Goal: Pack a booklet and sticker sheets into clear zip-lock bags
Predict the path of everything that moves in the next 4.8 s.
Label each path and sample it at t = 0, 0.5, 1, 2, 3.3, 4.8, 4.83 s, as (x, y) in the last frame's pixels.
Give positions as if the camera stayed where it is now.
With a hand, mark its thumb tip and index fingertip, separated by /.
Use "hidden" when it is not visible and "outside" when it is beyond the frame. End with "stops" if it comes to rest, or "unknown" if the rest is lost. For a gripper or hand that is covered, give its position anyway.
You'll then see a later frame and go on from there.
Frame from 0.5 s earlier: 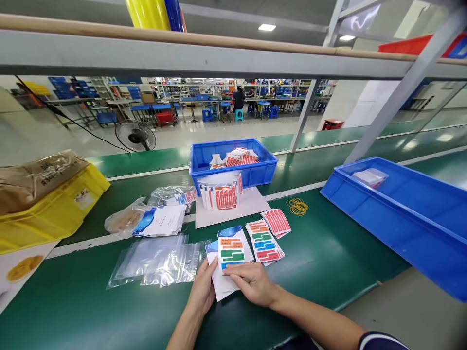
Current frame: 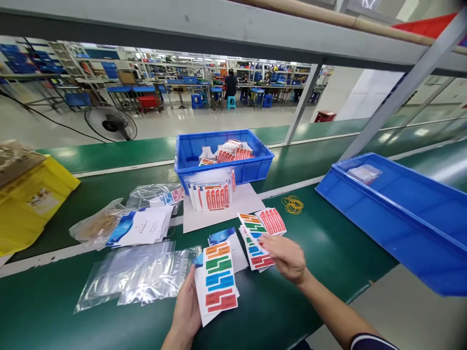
white and blue booklet: (205, 292) (219, 290) (224, 286) (212, 303) (209, 298) stops
multicolour sticker sheet: (220, 277) (209, 284) (212, 281) hidden hidden hidden hidden
red sticker sheet: (272, 221) (272, 221) (269, 219) hidden (213, 330) (213, 320) (212, 322)
clear zip-lock bag: hidden hidden hidden (165, 275) (186, 299) (184, 339) (183, 335)
left hand: (203, 266)/(211, 263) (212, 279)/(207, 277) (211, 275)/(207, 276) (205, 322)/(207, 321) (214, 316)/(205, 337) (208, 326)/(208, 339) (208, 325)/(208, 339)
right hand: (267, 256)/(257, 249) (283, 235)/(276, 216) (284, 230)/(276, 228) (211, 315)/(204, 289) (218, 311)/(212, 317) (217, 308)/(217, 321) (217, 308)/(217, 322)

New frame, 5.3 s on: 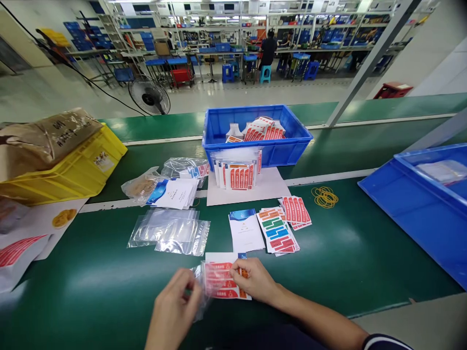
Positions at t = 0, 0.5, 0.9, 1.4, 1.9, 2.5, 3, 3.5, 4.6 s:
white and blue booklet: (225, 259) (229, 271) hidden hidden hidden hidden hidden hidden hidden
red sticker sheet: (222, 280) (227, 272) (232, 266) (242, 274) (235, 275) (234, 270) (236, 278) (243, 262) (240, 285)
clear zip-lock bag: (203, 287) (117, 289) (188, 284) (189, 287) (185, 283) (182, 287) (182, 287) (186, 284) (193, 288)
left hand: (198, 282)/(195, 295) (152, 297)/(147, 298) (213, 280)/(213, 291) (214, 277)/(214, 288) (213, 278)/(212, 287) (210, 276)/(208, 287) (229, 282)/(216, 261) (211, 276)/(210, 285) (221, 275)/(224, 279)
right hand: (233, 272)/(229, 279) (239, 276)/(234, 260) (247, 268)/(245, 260) (255, 279)/(254, 274) (246, 275)/(246, 269) (249, 274)/(243, 269) (245, 280)/(241, 267) (251, 269)/(245, 263) (247, 290)/(242, 277)

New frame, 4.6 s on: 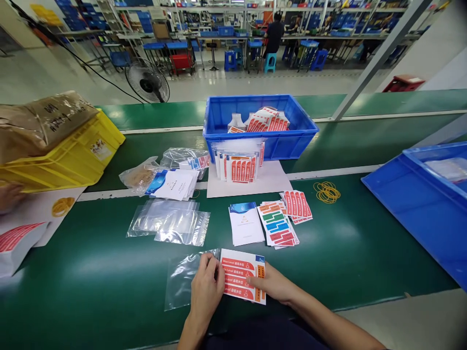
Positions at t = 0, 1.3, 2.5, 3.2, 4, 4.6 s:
red sticker sheet: (238, 276) (227, 264) (241, 269) (236, 280) (246, 172) (246, 172)
clear zip-lock bag: (191, 278) (223, 261) (237, 264) (234, 275) (245, 168) (245, 168)
white and blue booklet: (246, 224) (246, 224) (246, 224) (246, 224) (242, 220) (213, 227)
left hand: (219, 266)/(222, 269) (225, 256)/(225, 263) (226, 245)/(224, 251) (230, 245)/(230, 251) (221, 227)/(221, 226) (206, 224)/(208, 214)
right hand: (245, 281)/(240, 269) (228, 253)/(233, 253) (242, 236)/(240, 243) (233, 247)/(234, 253) (239, 245)/(230, 232) (271, 260)/(263, 228)

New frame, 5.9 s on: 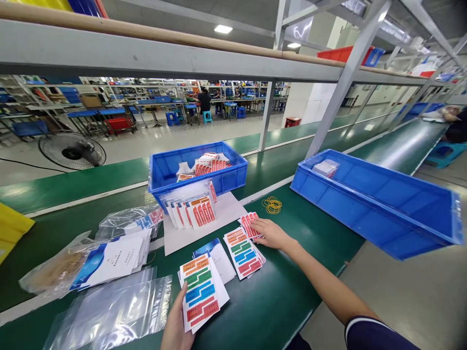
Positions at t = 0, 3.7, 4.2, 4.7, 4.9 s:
white and blue booklet: (215, 287) hidden hidden (186, 334) hidden
red sticker sheet: (251, 225) hidden hidden hidden (190, 335)
clear zip-lock bag: (135, 311) (173, 297) (173, 300) outside outside
left hand: (193, 285)/(195, 282) (191, 312)/(189, 315) (168, 313)/(173, 318) unknown

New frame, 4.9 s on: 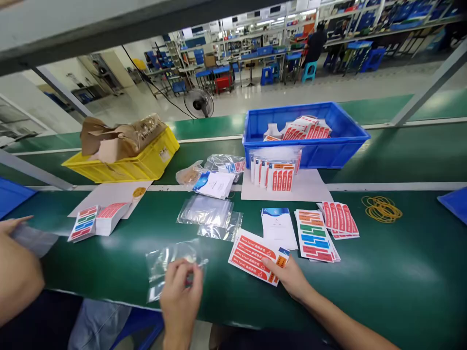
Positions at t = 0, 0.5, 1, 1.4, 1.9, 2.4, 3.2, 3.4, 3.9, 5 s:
red sticker sheet: (253, 258) (263, 286) (255, 284) (234, 267) (242, 255) (266, 266) (267, 278) (266, 280) (280, 178) (280, 180)
clear zip-lock bag: (174, 266) (219, 275) (222, 273) (235, 266) (243, 253) (265, 260) (265, 273) (265, 276) (281, 173) (279, 176)
white and blue booklet: (278, 227) (278, 227) (278, 227) (278, 227) (278, 227) (278, 227) (278, 227) (278, 227) (278, 227) (269, 233)
left hand: (197, 267)/(197, 274) (245, 276)/(244, 287) (249, 280)/(252, 286) (230, 261)/(229, 274) (241, 245)/(241, 263) (256, 239)/(256, 240) (262, 245)/(263, 250) (263, 247)/(263, 253) (248, 226)/(248, 220) (260, 235)/(264, 236)
right hand: (263, 260)/(257, 254) (274, 285)/(265, 279) (263, 279)/(254, 275) (273, 255)/(263, 257) (254, 295)/(253, 242) (276, 237)/(273, 241) (270, 245)/(268, 249) (269, 247)/(268, 252) (276, 178)/(284, 157) (281, 229)/(282, 218)

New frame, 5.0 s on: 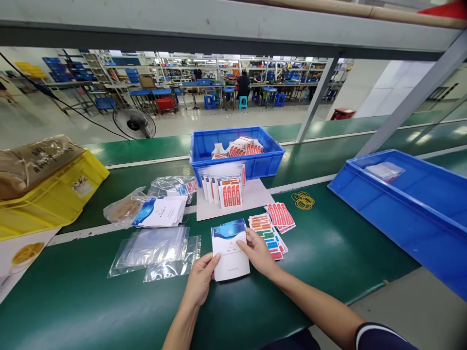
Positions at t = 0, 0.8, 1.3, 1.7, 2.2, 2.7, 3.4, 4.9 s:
white and blue booklet: (230, 250) (174, 250) (220, 253) (232, 259) (240, 265) (244, 249) (223, 285) (222, 279)
multicolour sticker sheet: (266, 236) (262, 239) (261, 220) (219, 253) (224, 259) (230, 239) hidden hidden
red sticker sheet: (280, 215) (280, 215) (280, 215) (280, 215) (280, 210) (230, 258) (223, 293) (242, 306)
clear zip-lock bag: (172, 261) (172, 261) (172, 261) (172, 261) (172, 261) (172, 261) (177, 261) (225, 259)
left hand: (220, 255)/(225, 254) (153, 249)/(160, 239) (211, 252)/(213, 240) (213, 253)/(215, 242) (219, 255)/(218, 247) (228, 261)/(225, 245) (199, 266)/(196, 268) (230, 293)/(228, 304)
right hand: (238, 241)/(238, 230) (253, 252)/(249, 220) (268, 239)/(260, 226) (259, 245)/(255, 229) (279, 221)/(273, 213) (232, 284)/(224, 266) (235, 285)/(228, 280) (233, 288)/(229, 296)

